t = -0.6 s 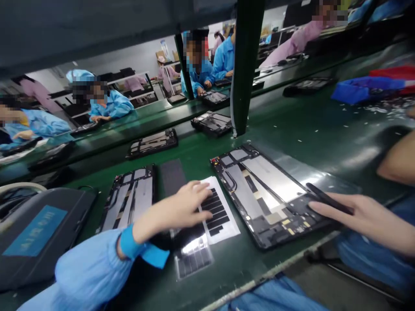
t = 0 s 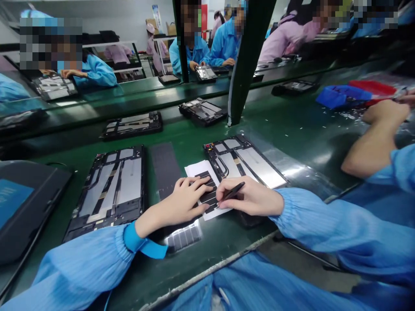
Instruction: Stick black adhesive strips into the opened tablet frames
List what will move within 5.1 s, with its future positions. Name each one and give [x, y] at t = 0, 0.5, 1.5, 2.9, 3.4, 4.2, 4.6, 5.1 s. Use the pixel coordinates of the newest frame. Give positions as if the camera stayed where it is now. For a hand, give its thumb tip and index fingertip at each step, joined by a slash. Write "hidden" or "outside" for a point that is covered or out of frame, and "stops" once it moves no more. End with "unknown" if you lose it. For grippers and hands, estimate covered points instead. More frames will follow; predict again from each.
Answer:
black tweezers: [231, 192] [225, 188] [238, 159] [184, 166] [223, 135] [227, 146] stops
left hand: [209, 205]/[214, 192] [209, 206]/[213, 192] [212, 191]/[217, 183] [176, 182]/[168, 179] [193, 172]/[191, 173] [214, 194]/[215, 193] [213, 195]/[219, 200] [214, 196]/[222, 200]
right hand: [220, 205]/[219, 202] [216, 203]/[222, 203] [225, 164]/[231, 170] [177, 172]/[181, 173] [209, 148]/[215, 152] [218, 152]/[222, 156] [218, 153]/[221, 157] [220, 150]/[223, 153]

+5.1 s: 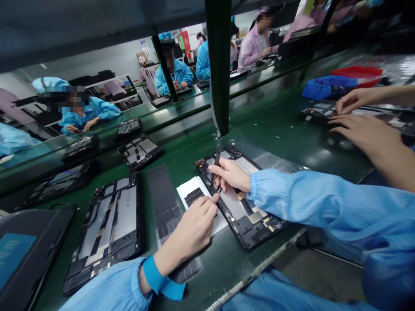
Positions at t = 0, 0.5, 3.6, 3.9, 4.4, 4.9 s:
black tweezers: [217, 162] [215, 157] [260, 154] [294, 160] [288, 152] [221, 201]
opened black tablet frame: hidden hidden [220, 169] [258, 183] [239, 190] [239, 190]
left hand: [209, 218]/[218, 221] [224, 227]/[225, 220] unknown
right hand: [209, 167]/[212, 170] [209, 161]/[214, 169] [241, 158]/[241, 167] [271, 171]/[263, 171] [266, 155]/[265, 166] [214, 217]/[213, 213]

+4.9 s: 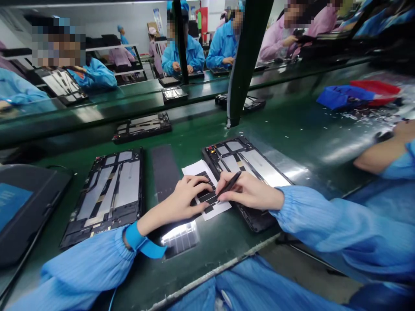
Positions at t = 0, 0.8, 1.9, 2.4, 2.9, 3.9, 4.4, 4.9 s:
black tweezers: [228, 185] [245, 159] [239, 162] [168, 183] [170, 181] [224, 149] [224, 149] [226, 146]
left hand: [209, 205]/[214, 193] [214, 188]/[213, 184] [196, 184]/[203, 180] [162, 197]/[166, 190] unknown
right hand: [219, 199]/[218, 195] [227, 161]/[236, 167] [216, 177]/[219, 176] [160, 192]/[163, 194] [159, 192]/[163, 192] [217, 156]/[222, 161] [217, 155]/[221, 159] [219, 153]/[221, 156]

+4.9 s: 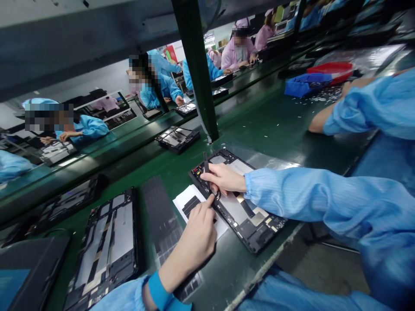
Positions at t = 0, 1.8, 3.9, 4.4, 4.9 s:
black tweezers: [207, 168] [192, 142] hidden hidden hidden
opened black tablet frame: [239, 197] [120, 153] [137, 164] [99, 186] [99, 186]
left hand: [210, 226]/[218, 223] [73, 152]/[74, 163] [150, 159]/[151, 161] [215, 244]/[206, 209] [216, 236]/[209, 210]
right hand: [202, 176]/[205, 178] [189, 151]/[194, 153] unknown

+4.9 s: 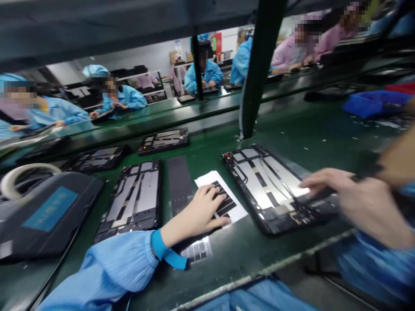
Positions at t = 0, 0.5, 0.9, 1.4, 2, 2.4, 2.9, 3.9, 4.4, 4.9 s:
black tweezers: hidden [239, 200] [238, 198] [259, 167] [257, 167] [274, 159] [194, 177] [226, 140] [237, 155] [240, 153]
left hand: [233, 222]/[229, 198] [223, 214]/[231, 204] [224, 214]/[230, 204] [231, 194]/[233, 190] [234, 201]/[238, 195] [235, 200]/[243, 203] [181, 193]/[181, 191] [195, 187]/[192, 186] [235, 200]/[234, 194] [235, 201]/[236, 199]

